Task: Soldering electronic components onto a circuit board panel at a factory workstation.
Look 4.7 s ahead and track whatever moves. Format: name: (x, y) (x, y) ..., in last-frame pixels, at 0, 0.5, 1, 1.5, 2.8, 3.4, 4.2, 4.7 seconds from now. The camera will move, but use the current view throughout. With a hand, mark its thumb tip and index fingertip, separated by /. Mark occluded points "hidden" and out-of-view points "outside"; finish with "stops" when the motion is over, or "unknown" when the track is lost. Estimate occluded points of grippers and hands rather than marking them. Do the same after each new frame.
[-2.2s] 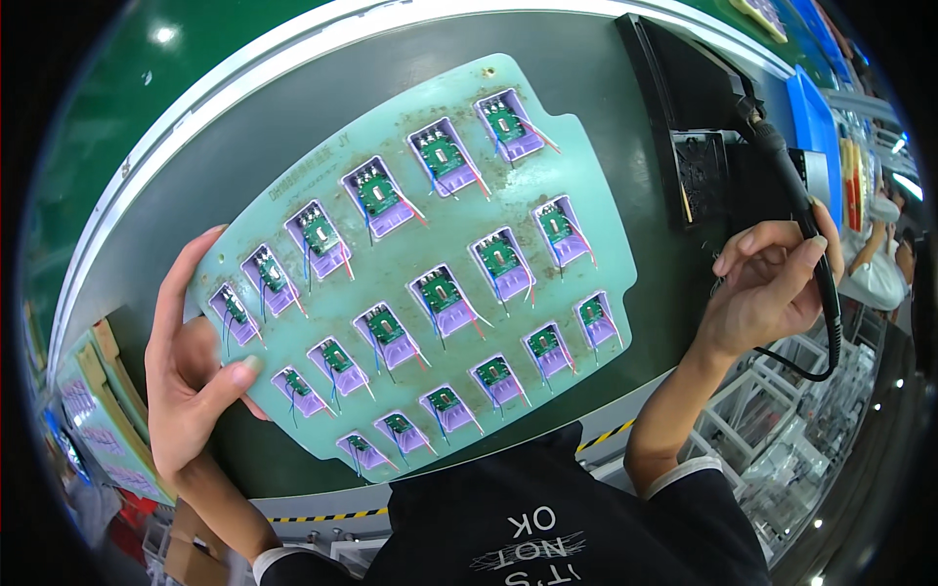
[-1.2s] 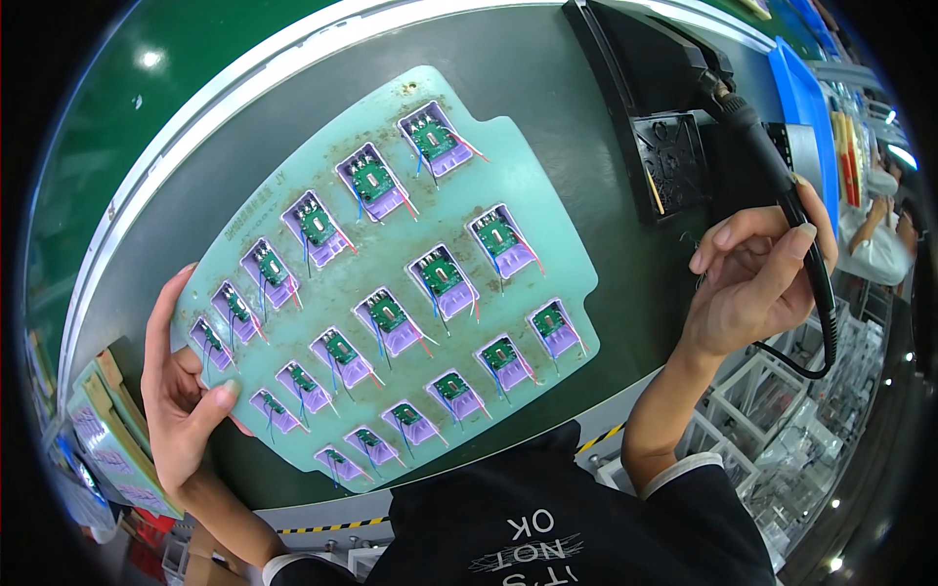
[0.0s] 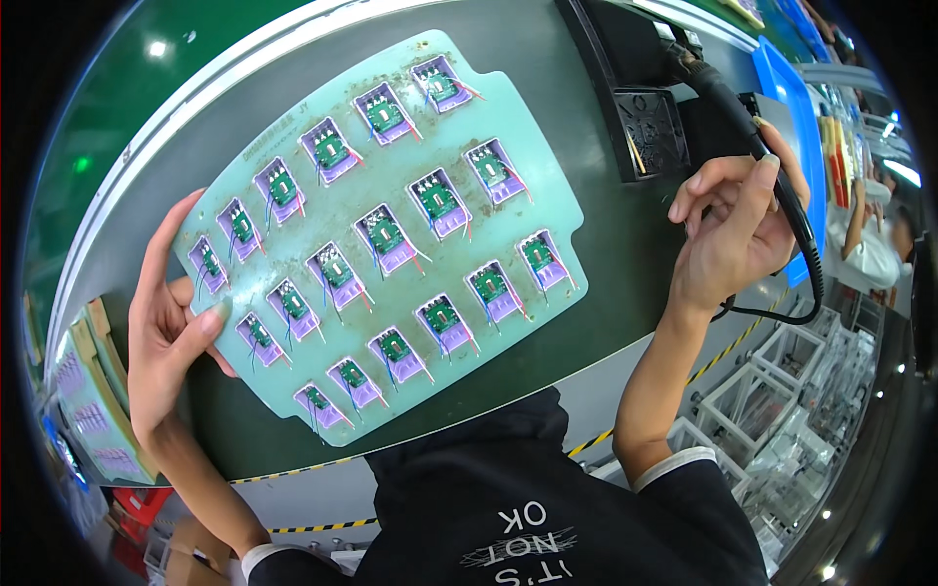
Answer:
green perforated jig cover plate: (374, 239) (377, 243) (374, 251) (361, 263) (321, 289) (352, 290) (367, 243) (380, 237)
yellow tray of purple modules: (384, 237) (375, 246) (376, 244) (359, 257) (326, 276) (334, 271) (363, 230) (383, 223)
left hand: (222, 308)/(192, 202) (225, 307)/(201, 198) (227, 307)/(210, 193) (226, 305)/(210, 189) (212, 325)/(173, 202) (262, 330)/(213, 194) (220, 300)/(197, 199) (219, 306)/(191, 201)
right hand: (776, 165)/(759, 121) (773, 159)/(760, 120) (776, 157)/(761, 117) (777, 155)/(758, 113) (772, 144)/(738, 124) (774, 148)/(747, 114) (776, 156)/(748, 110) (777, 158)/(752, 114)

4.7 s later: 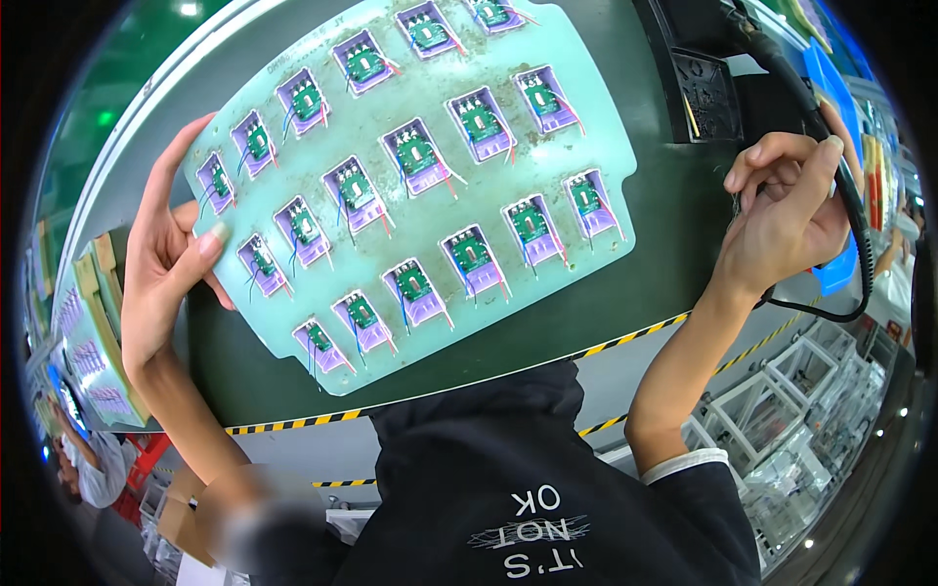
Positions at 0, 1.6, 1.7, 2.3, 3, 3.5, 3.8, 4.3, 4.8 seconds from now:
green perforated jig cover plate: (410, 173) (423, 174) (419, 176) (415, 183) (381, 162) (374, 161) (372, 163) (369, 165) (366, 169)
yellow tray of purple modules: (415, 158) (432, 172) (426, 173) (396, 186) (368, 164) (352, 163) (345, 163) (320, 173) (307, 177)
left hand: (224, 231)/(209, 127) (233, 234)/(212, 135) (235, 233)/(214, 134) (236, 252)/(222, 145) (241, 260)/(231, 145) (241, 255)/(241, 142) (237, 255)/(237, 142) (245, 245)/(244, 133) (250, 254)/(240, 139)
right hand: (835, 144)/(811, 97) (838, 169)/(817, 119) (839, 171)/(817, 120) (858, 195)/(831, 136) (861, 196)/(831, 140) (860, 194)/(834, 140) (858, 195)/(832, 136) (857, 190)/(831, 135) (852, 180)/(829, 128)

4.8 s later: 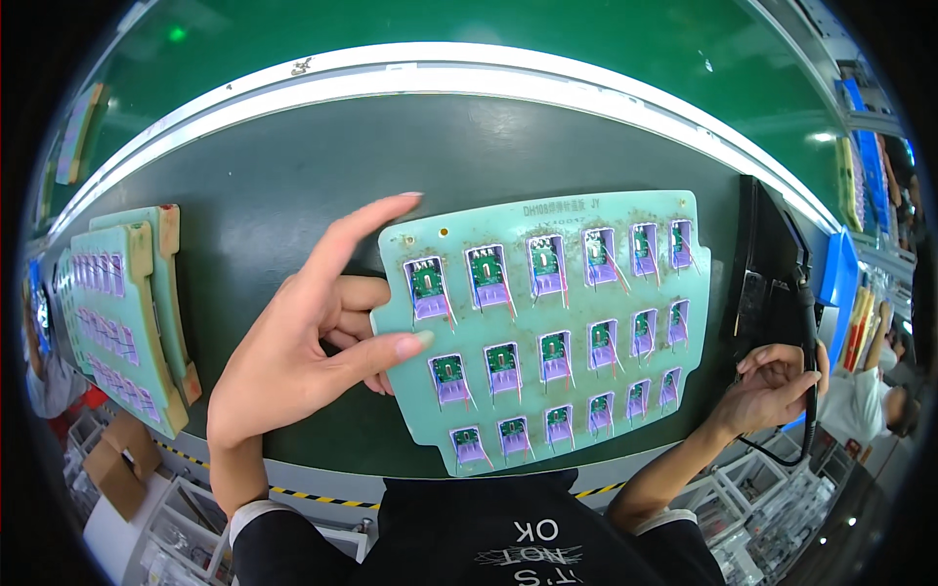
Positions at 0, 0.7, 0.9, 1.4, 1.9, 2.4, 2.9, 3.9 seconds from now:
green perforated jig cover plate: (560, 334) (545, 317) (532, 311) (526, 285) outside outside outside (60, 351)
yellow tray of purple modules: (557, 355) (581, 347) (600, 353) (684, 389) (810, 118) (770, 18) (787, 27) (787, 27)
left hand: (417, 352)/(416, 219) (385, 331)/(372, 271) (397, 318)/(397, 273) (425, 279)/(429, 218) outside outside/(568, 22) outside (63, 439)/(63, 420)
right hand: (820, 381)/(820, 339) (813, 378)/(812, 337) (805, 368)/(808, 333) (789, 354)/(800, 329) (786, 350)/(802, 329) (794, 351)/(804, 321) (793, 350)/(800, 322) (808, 355)/(814, 319)

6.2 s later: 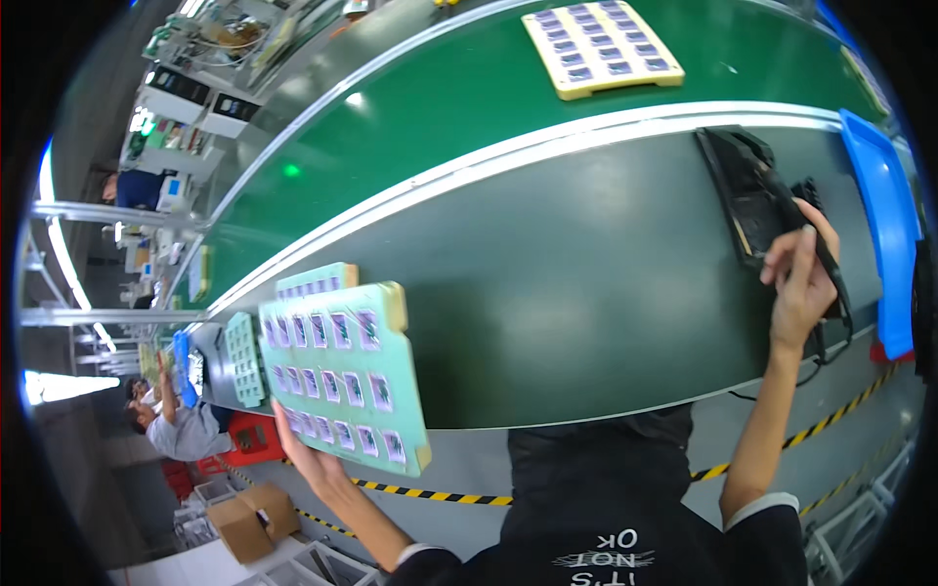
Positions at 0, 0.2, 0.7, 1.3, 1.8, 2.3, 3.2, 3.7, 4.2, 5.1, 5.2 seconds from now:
green-covered jig of purple modules: (340, 381) (481, 349) (566, 284) (579, 267) (601, 291) (606, 311) (595, 299) stops
left hand: (275, 408)/(288, 382) (363, 295)/(393, 291) (541, 142)/(529, 158) (484, 307)/(463, 248) (498, 266)/(516, 213) (507, 234)/(528, 212) (501, 237)/(506, 243) (497, 236)/(504, 244) stops
right hand: (807, 228)/(799, 199) (810, 233)/(804, 207) (800, 233)/(796, 208) (806, 233)/(800, 205) (821, 235)/(808, 206) (839, 241)/(824, 209) (846, 253)/(831, 219) (846, 264)/(832, 225) (848, 261)/(833, 220) (832, 248)/(827, 221) (833, 248)/(827, 222)

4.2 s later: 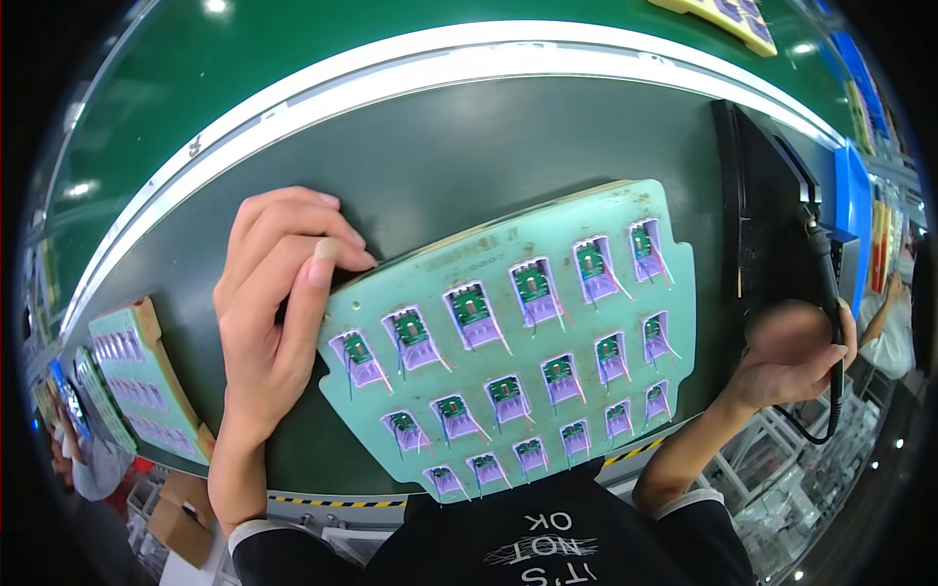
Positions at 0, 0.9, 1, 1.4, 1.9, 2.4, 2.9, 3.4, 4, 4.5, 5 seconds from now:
green-covered jig of purple modules: (516, 355) (509, 361) (513, 357) (517, 347) (522, 347) (516, 344) (515, 365) (499, 402) (500, 393) (497, 396) (493, 406)
left hand: (326, 255)/(342, 263) (313, 260)/(330, 272) (312, 260)/(330, 272) (314, 258)/(331, 271) (309, 253)/(326, 270) (312, 244)/(328, 256) (313, 251)/(335, 259) (268, 299)/(369, 240) (277, 291)/(356, 230) (313, 307)/(347, 261) (320, 317)/(341, 290)
right hand: (845, 361)/(842, 293) (836, 339)/(836, 292) (836, 339)/(835, 293) (837, 345)/(836, 298) (836, 339)/(837, 296) (831, 320)/(835, 286) stops

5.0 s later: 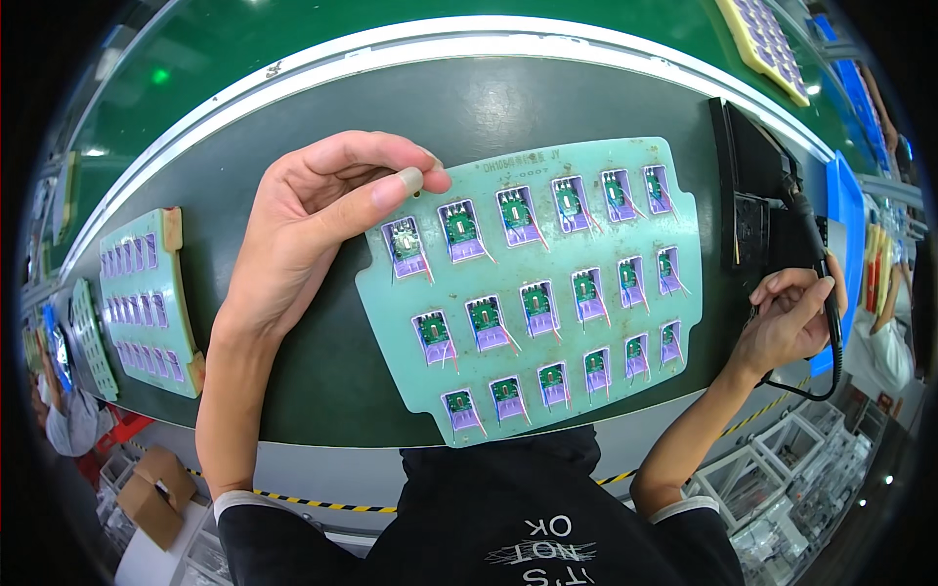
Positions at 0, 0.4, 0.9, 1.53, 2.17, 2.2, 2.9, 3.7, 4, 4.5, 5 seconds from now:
green-covered jig of purple modules: (542, 293) (538, 290) (519, 295) (522, 296) (539, 294) (541, 293) (552, 275) (551, 264) (548, 267) (545, 273) (542, 291)
left hand: (401, 182)/(420, 172) (398, 174)/(417, 171) (399, 175)/(434, 155) (393, 165)/(423, 159) (375, 156)/(403, 147) (373, 158)/(405, 143) (367, 156)/(369, 183) (353, 154)/(355, 170) (352, 143)/(355, 165) (352, 135)/(369, 165) (363, 130)/(371, 161)

